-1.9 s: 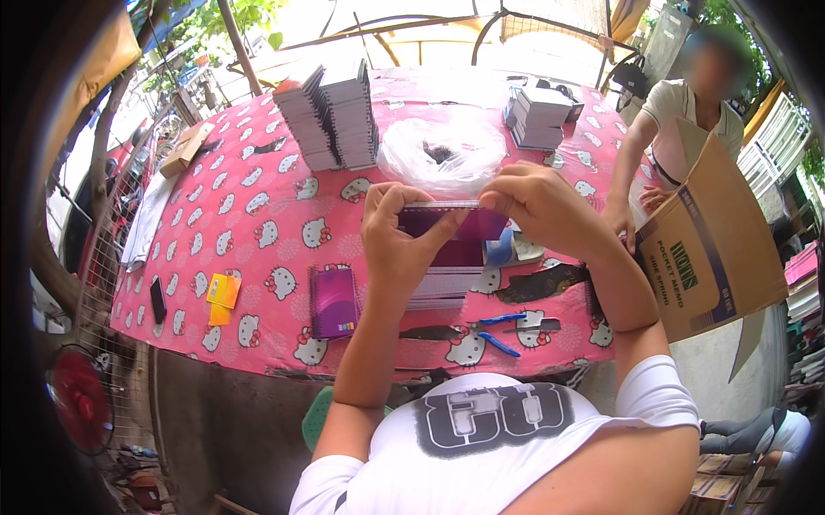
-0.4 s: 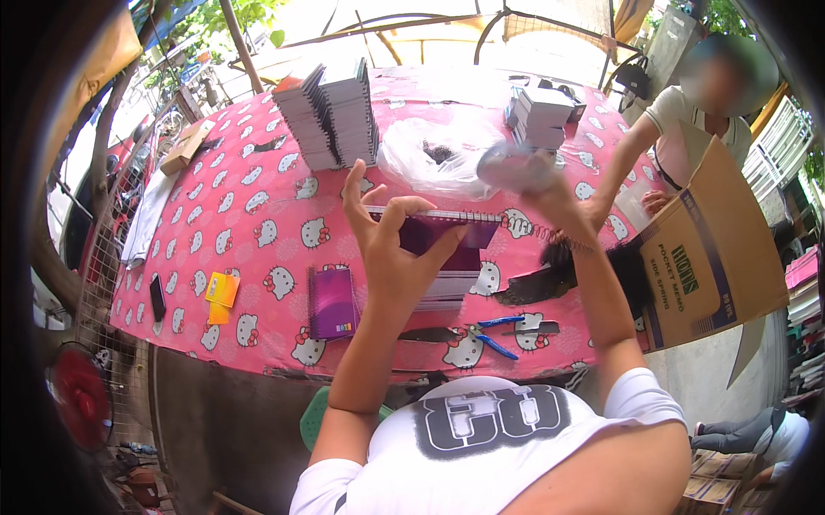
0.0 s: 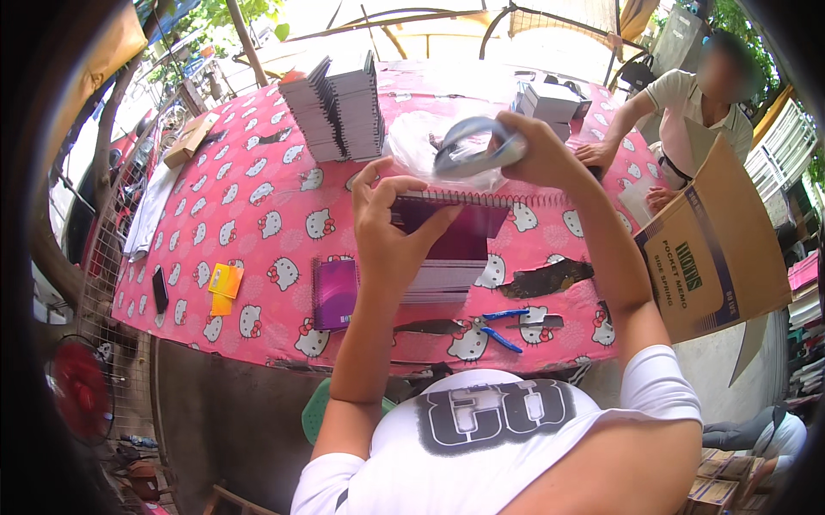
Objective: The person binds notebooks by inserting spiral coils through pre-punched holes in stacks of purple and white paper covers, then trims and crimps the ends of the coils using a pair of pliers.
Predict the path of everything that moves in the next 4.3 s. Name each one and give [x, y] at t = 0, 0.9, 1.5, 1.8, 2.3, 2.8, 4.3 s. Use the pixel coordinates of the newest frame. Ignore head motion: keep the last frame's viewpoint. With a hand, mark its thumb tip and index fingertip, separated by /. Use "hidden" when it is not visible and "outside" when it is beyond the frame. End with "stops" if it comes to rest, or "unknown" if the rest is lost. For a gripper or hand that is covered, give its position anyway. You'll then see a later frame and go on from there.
blue slide sandal: [477, 148] [519, 243] stops
blue-handled pliers: [491, 326] [491, 326] [492, 290] [473, 303] [490, 335] stops
purple notebook: [447, 216] [429, 185] [435, 223] [435, 230] [346, 295] stops
purple notebook: hidden [388, 232] [388, 232] [388, 232] [388, 232] [388, 232] [445, 238]
black spiral coil: [490, 200] [451, 182] [462, 225] [462, 231] [359, 290] [359, 290] hidden
left hand: [446, 208]/[418, 187] [434, 228]/[419, 217] [456, 268]/[453, 258] [436, 271]/[434, 268] [322, 237]/[328, 232] [370, 202]/[373, 181] [436, 219]/[442, 193]
right hand: [500, 171]/[482, 138] [530, 265]/[532, 241] [497, 313]/[503, 272] [499, 308]/[475, 298] [539, 300]/[548, 280] [594, 268]/[598, 265] [471, 214]/[459, 209]

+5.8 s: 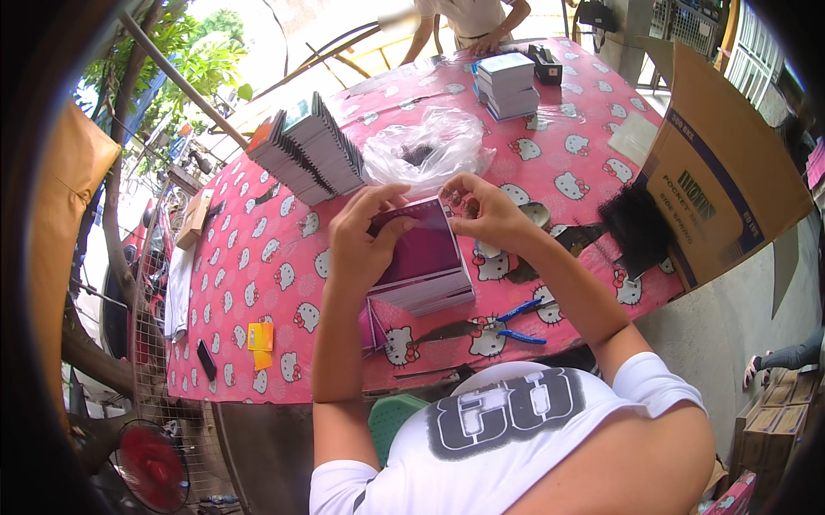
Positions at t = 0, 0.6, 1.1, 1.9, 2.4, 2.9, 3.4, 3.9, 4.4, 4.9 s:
blue slide sandal: [518, 224] [518, 224] [518, 224] [518, 224] [518, 224] [509, 198] [463, 161] [404, 160] [502, 186] [514, 226]
purple notebook: [412, 241] [417, 242] [410, 237] [410, 237] [415, 240] [411, 238] [413, 231] [404, 233] [400, 227] [379, 221]
black spiral coil: [462, 200] [486, 194] [473, 191] [459, 199] [463, 204] [472, 209] [477, 203] [405, 208] [399, 199] [373, 200]
left hand: [411, 222]/[405, 195] [415, 223]/[413, 206] [427, 211]/[413, 203] [417, 223]/[402, 213] [419, 229]/[403, 217] [435, 227]/[402, 217] [437, 223]/[406, 212] [379, 225]/[354, 206] [364, 232]/[351, 215] [361, 227]/[341, 227]
right hand: [447, 226]/[442, 197] [466, 200]/[461, 187] [457, 195]/[454, 187] [437, 213]/[444, 196] [456, 179]/[454, 166] [523, 201]/[521, 183] [490, 162]/[468, 137] [449, 163]/[426, 139] [531, 195]/[526, 176] [511, 340]/[501, 308]

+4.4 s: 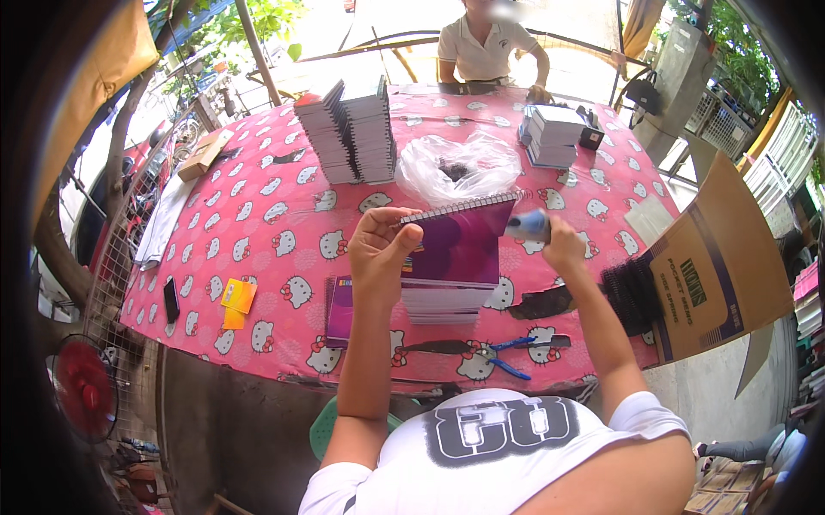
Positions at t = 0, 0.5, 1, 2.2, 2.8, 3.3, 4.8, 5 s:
blue slide sandal: [528, 227] [534, 266] stops
blue-handled pliers: [499, 355] [496, 356] [527, 317] [482, 350] [489, 351] stops
purple notebook: [458, 232] [448, 220] [450, 246] [339, 308] stops
black spiral coil: [460, 206] [444, 198] [475, 246] [358, 307] hidden hidden [358, 305] [358, 305]
black spiral coil: hidden hidden hidden hidden hidden [562, 272] [510, 236] [493, 238]
left hand: [417, 225]/[407, 205] [422, 219]/[403, 212] [474, 287]/[460, 280] [316, 322]/[316, 330] [458, 236]/[458, 219] [451, 235]/[448, 217] [460, 245]/[456, 228] [463, 250]/[456, 235]
right hand: [549, 243]/[550, 225] [495, 370]/[494, 338] [514, 339]/[522, 307] [493, 357]/[498, 334] [590, 286]/[596, 280] [571, 270]/[573, 264] [489, 239]/[499, 227] [482, 244]/[493, 235]

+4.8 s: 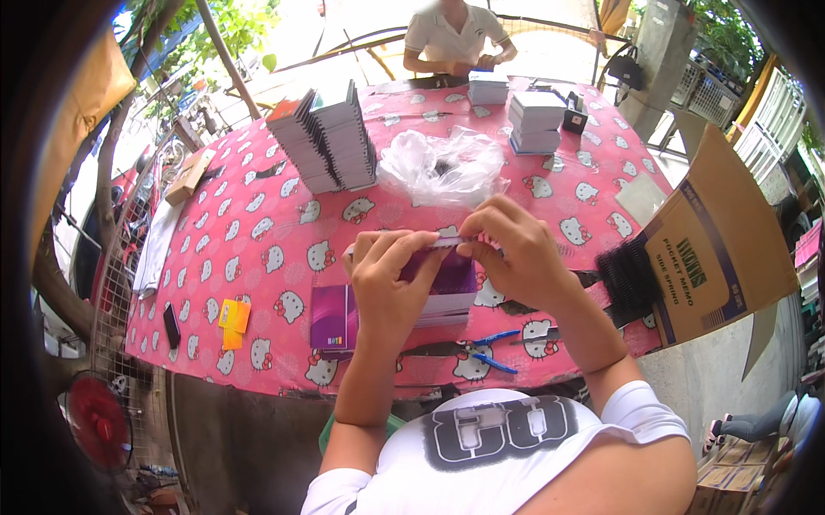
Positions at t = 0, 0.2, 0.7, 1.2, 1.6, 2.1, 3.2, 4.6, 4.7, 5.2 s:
blue slide sandal: [520, 260] [520, 260] [520, 260] [510, 187] [495, 203] [457, 175] [449, 169] [510, 266] stops
purple notebook: [428, 264] [426, 269] [418, 268] [425, 265] [428, 266] [431, 249] [438, 241] [430, 256] [439, 255] [406, 220]
black spiral coil: [482, 239] [465, 244] [504, 244] [492, 242] [485, 242] [481, 232] [447, 221] [415, 240] [409, 241] [415, 209]
left hand: [433, 253]/[426, 237] [437, 258]/[427, 244] [431, 259]/[422, 243] [443, 254]/[423, 240] [447, 249]/[428, 236] [421, 242]/[394, 224] [396, 241]/[379, 219] [402, 255]/[386, 230] [404, 252]/[389, 228] [418, 264]/[401, 261]
right hand: [461, 245]/[470, 231] [454, 251]/[465, 240] [543, 212]/[540, 197] [522, 210]/[529, 190] [507, 208]/[495, 172] [481, 200]/[471, 173] [455, 200]/[438, 167] [418, 253]/[423, 230] [421, 257]/[425, 230] [493, 361]/[496, 334]

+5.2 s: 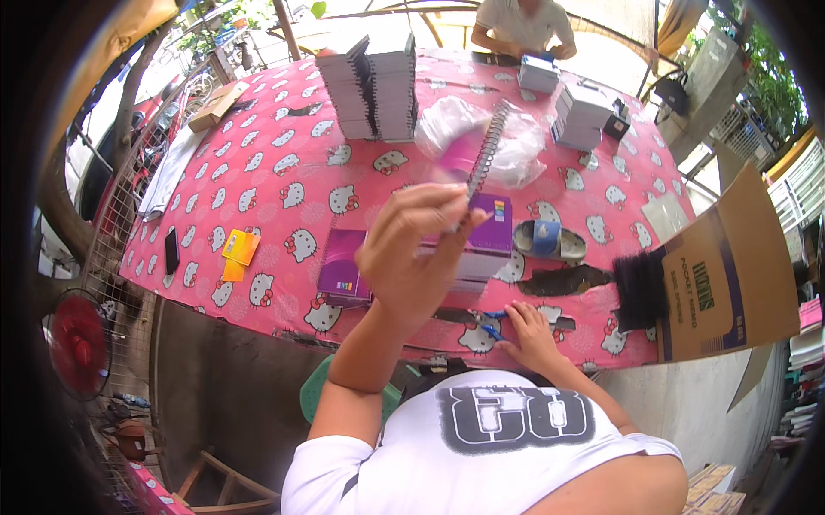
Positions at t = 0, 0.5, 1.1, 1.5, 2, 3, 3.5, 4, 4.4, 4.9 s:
blue-handled pliers: [490, 323] [514, 306] [506, 294] [501, 324] stops
purple notebook: [467, 165] [461, 214] [467, 219] [315, 245] [350, 255] stops
purple notebook: hidden hidden hidden hidden hidden hidden hidden hidden [507, 176] [472, 218]
stack of unbound purple notebooks: [472, 242] [472, 242] [472, 242] [472, 242] [450, 232] [508, 202] [461, 213] [498, 174] [484, 183] [469, 237]
black spiral coil: [486, 152] [493, 213] [496, 222] [316, 220] [342, 234] [369, 248] stops
left hand: [471, 210]/[458, 201] [483, 256]/[472, 253] [469, 257]/[471, 256] [280, 193]/[276, 178] [405, 224]/[401, 182] [444, 205]/[396, 147] [460, 254]/[422, 170] [503, 228]/[426, 156] [502, 270]/[407, 197] [440, 206]/[425, 187]
right hand: [501, 335]/[510, 308] [516, 324]/[520, 303] [533, 285]/[500, 299] [512, 333]/[516, 310] [545, 211]/[516, 222] [558, 199]/[549, 189] [475, 267]/[512, 178] [513, 223]/[548, 140] [512, 171]/[488, 165] [484, 213]/[475, 175]

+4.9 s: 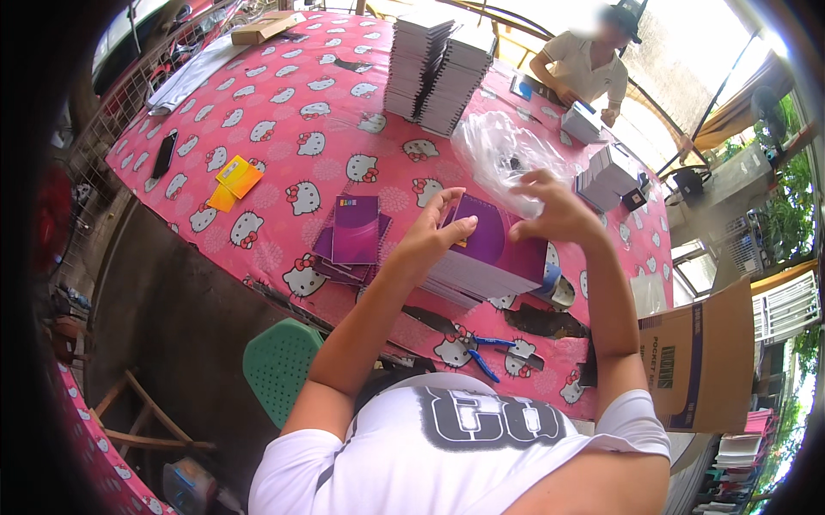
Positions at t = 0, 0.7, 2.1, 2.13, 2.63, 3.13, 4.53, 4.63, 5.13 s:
blue slide sandal: [554, 283] [554, 283] [554, 283] [554, 283] [554, 283] [554, 283] [587, 221] [630, 224] [587, 218]
purple notebook: [496, 238] [529, 240] [518, 239] [517, 238] [517, 238] [514, 235] [517, 229] [519, 228] [531, 233]
stack of unbound purple notebooks: [487, 255] [505, 273] stops
black spiral coil: hidden hidden [592, 263] [593, 262] [587, 257] [572, 250] [580, 256] [576, 254] [585, 250]
left hand: [476, 217]/[460, 190] [490, 228]/[515, 186] [549, 246]/[552, 229] [549, 247]/[552, 229] [546, 245]/[550, 223] [539, 243]/[542, 231] [548, 244]/[541, 216] [546, 242]/[537, 219] [548, 237]/[543, 209]
right hand: [510, 239]/[510, 198] [532, 248]/[551, 232] [576, 262]/[587, 244] [575, 261]/[587, 243] [573, 249]/[575, 237] [561, 247]/[572, 238] [593, 237]/[610, 196] [592, 237]/[606, 197] [581, 233]/[588, 194]

